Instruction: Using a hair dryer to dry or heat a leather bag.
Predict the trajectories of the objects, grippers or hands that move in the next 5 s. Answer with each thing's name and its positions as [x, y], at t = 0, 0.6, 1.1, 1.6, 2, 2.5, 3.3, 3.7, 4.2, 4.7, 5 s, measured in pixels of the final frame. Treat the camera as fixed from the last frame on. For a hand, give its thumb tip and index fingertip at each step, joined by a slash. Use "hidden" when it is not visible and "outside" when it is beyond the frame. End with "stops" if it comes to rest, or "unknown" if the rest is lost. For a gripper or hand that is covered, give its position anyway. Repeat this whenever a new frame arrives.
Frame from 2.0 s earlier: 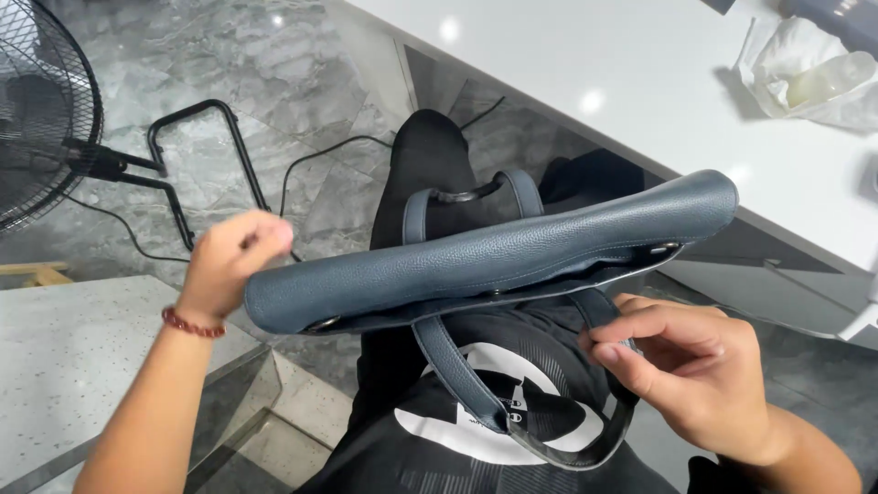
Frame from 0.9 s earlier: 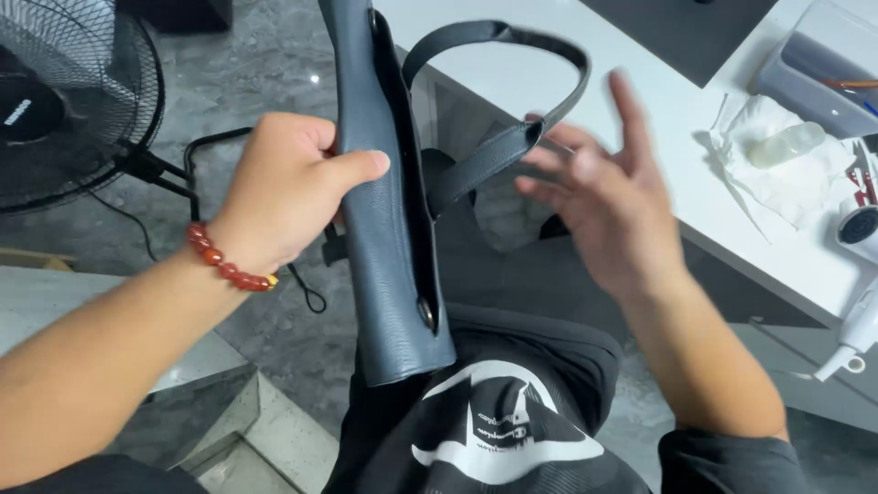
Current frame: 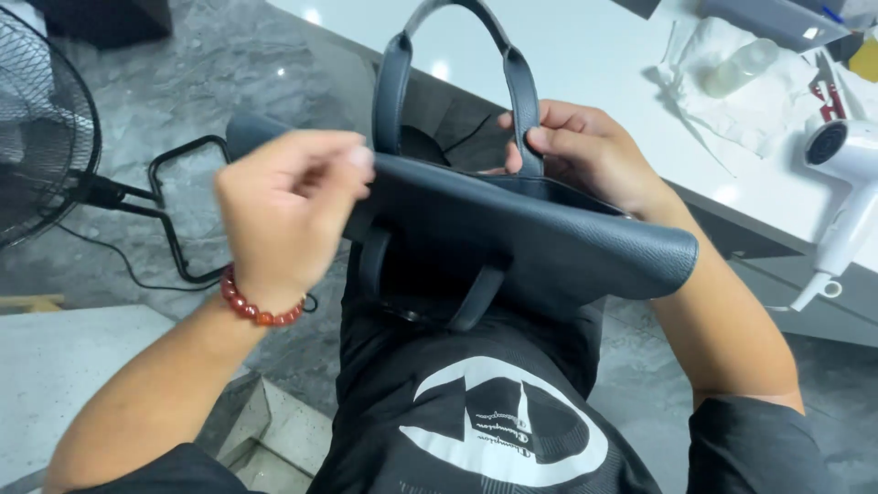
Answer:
dark blue leather bag: [473, 240] [508, 228] [520, 225] [527, 229] [528, 226] [532, 229] [531, 238] [526, 246] [487, 191] [523, 240] [511, 226]
left hand: [358, 153]/[359, 139] [370, 107]/[370, 86] [373, 163]/[370, 81] [410, 187]/[435, 131] [415, 179]/[420, 159] [425, 177]/[424, 161] [432, 121]/[422, 110] [435, 115]/[426, 101] [443, 125]/[428, 102] [443, 129]/[432, 112] [467, 111]/[460, 85]
right hand: [534, 134]/[504, 126] [617, 124]/[591, 113] [613, 241]/[616, 203] [614, 264]/[612, 242] [694, 269]/[678, 239] [725, 275]/[697, 250] [820, 194]/[800, 193] [827, 209]/[794, 202] unknown

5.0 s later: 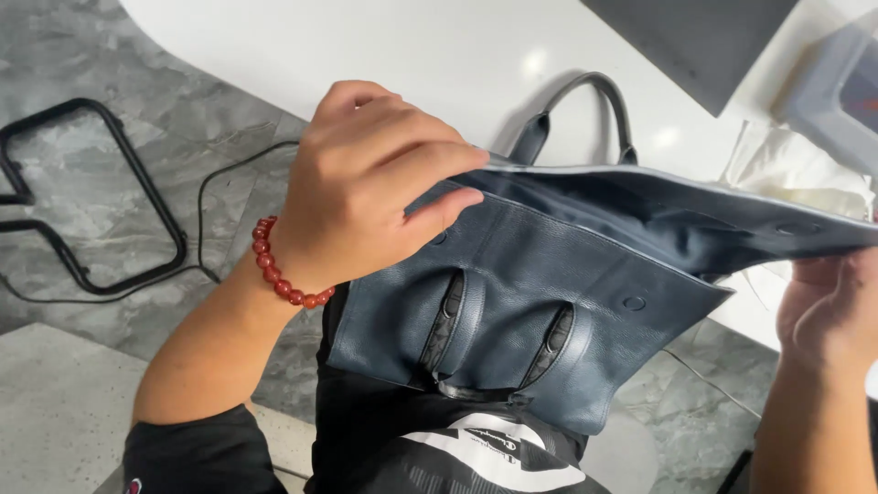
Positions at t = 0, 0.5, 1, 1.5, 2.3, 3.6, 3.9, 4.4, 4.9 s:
dark blue leather bag: [519, 288] [533, 280] [552, 274] [574, 275] [553, 267] [541, 268] [545, 264] [532, 248] [517, 224]
pink and white hair dryer: outside outside outside outside outside [608, 43] [695, 51] [791, 50] outside
left hand: [475, 191]/[468, 167] [476, 140]/[468, 143] [442, 95]/[443, 84] [563, 135]/[574, 117] [480, 85]/[505, 59] [488, 86]/[490, 55] [479, 78]/[487, 55] [419, 70]/[417, 50] [402, 54]/[408, 20]
right hand: [857, 265]/[839, 229] [815, 249]/[801, 250] [797, 251]/[786, 244] [793, 244]/[792, 229] [858, 349]/[873, 337] [717, 100]/[789, 39] [788, 117]/outside [852, 108]/outside [780, 31]/outside

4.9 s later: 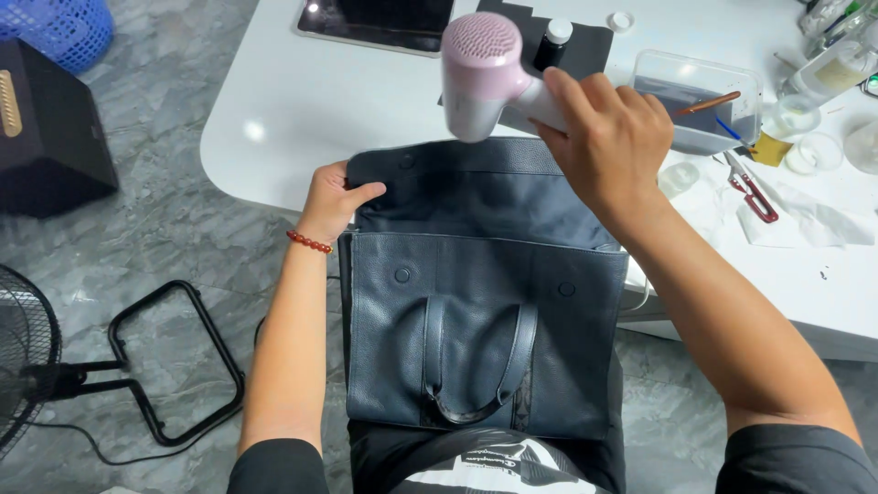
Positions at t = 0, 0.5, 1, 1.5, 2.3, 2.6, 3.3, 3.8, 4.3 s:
dark blue leather bag: [483, 288] [478, 292] [480, 285] [482, 288] [483, 296] [483, 302] [491, 301] [507, 297] [509, 298]
pink and white hair dryer: [494, 78] [493, 84] [501, 76] [596, 79] [474, 111] [554, 120] [703, 128] [661, 122] [632, 128]
left hand: [382, 190]/[384, 172] [379, 190]/[381, 178] [377, 186]/[378, 175] [379, 187]/[383, 170] [378, 188]/[381, 173] [381, 187]/[382, 174] [386, 191]/[387, 173] [403, 187]/[405, 173] [411, 186]/[413, 170]
right hand: [537, 122]/[553, 79] [529, 129]/[550, 83] [535, 123]/[556, 80] [625, 123]/[650, 88] [524, 152]/[534, 102] [598, 164]/[618, 125] [741, 197]/[772, 163] [701, 175]/[727, 145] [669, 172]/[699, 137]

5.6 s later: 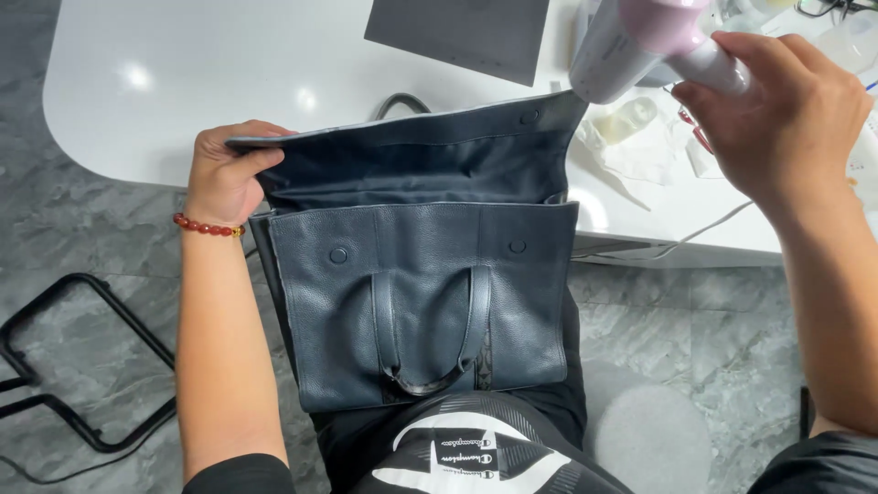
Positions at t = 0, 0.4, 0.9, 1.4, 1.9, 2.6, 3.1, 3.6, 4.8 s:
dark blue leather bag: [428, 268] [423, 266] [423, 263] [417, 272] [412, 274] [419, 275] [418, 276] [420, 268] [423, 275]
pink and white hair dryer: [653, 37] [657, 29] [636, 26] [402, 56] [349, 83] [339, 91] [467, 67] [528, 48] [591, 61]
left hand: [282, 159]/[277, 137] [280, 159]/[275, 138] [274, 156]/[267, 136] [273, 162]/[264, 145] [273, 170]/[262, 157] [281, 170]/[274, 153] [274, 168]/[266, 154] [272, 161]/[263, 145] [274, 193]/[276, 173]
right hand: [687, 96]/[722, 53] [676, 88]/[709, 49] [668, 87]/[701, 45] [462, 106]/[473, 48] [412, 132]/[407, 67] [405, 128]/[397, 67] [516, 110]/[530, 53] [584, 93]/[599, 39] [640, 105]/[654, 55]

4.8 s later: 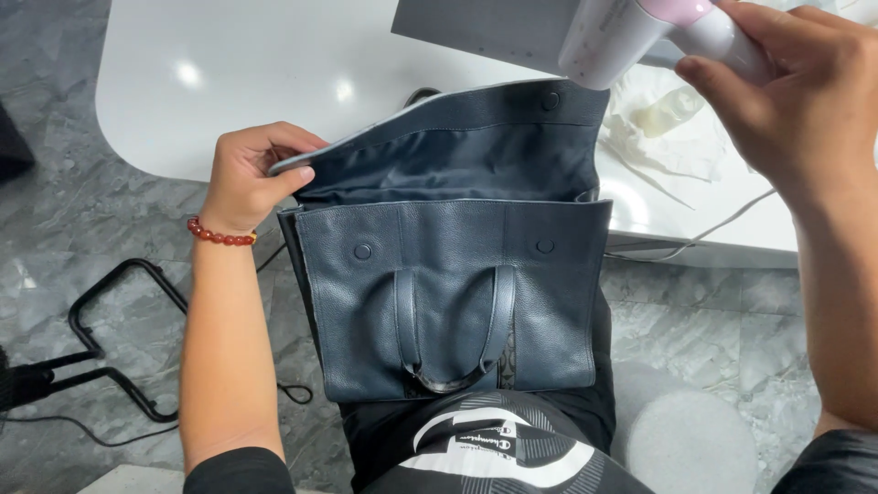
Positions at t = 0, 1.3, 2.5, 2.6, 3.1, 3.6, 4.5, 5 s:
dark blue leather bag: [456, 254] [440, 276] [443, 259] [444, 256] [440, 253] [439, 258] [445, 273] [439, 274]
pink and white hair dryer: [648, 27] [502, 85] [613, 64] [646, 45] [709, 55] [668, 61] [486, 95] [428, 104]
left hand: [309, 169]/[312, 149] [389, 183]/[377, 164] [452, 145]/[456, 134] [454, 146]/[453, 136] [459, 141]/[467, 128] [455, 141]/[461, 132] [392, 151]/[402, 142] [371, 154]/[377, 147]
right hand: [701, 76]/[722, 18] [561, 145]/[580, 92] [659, 132]/[699, 71] [671, 124]/[712, 68] [697, 134]/[753, 83] [662, 143]/[713, 102] [538, 161]/[565, 107] [492, 158]/[510, 110]

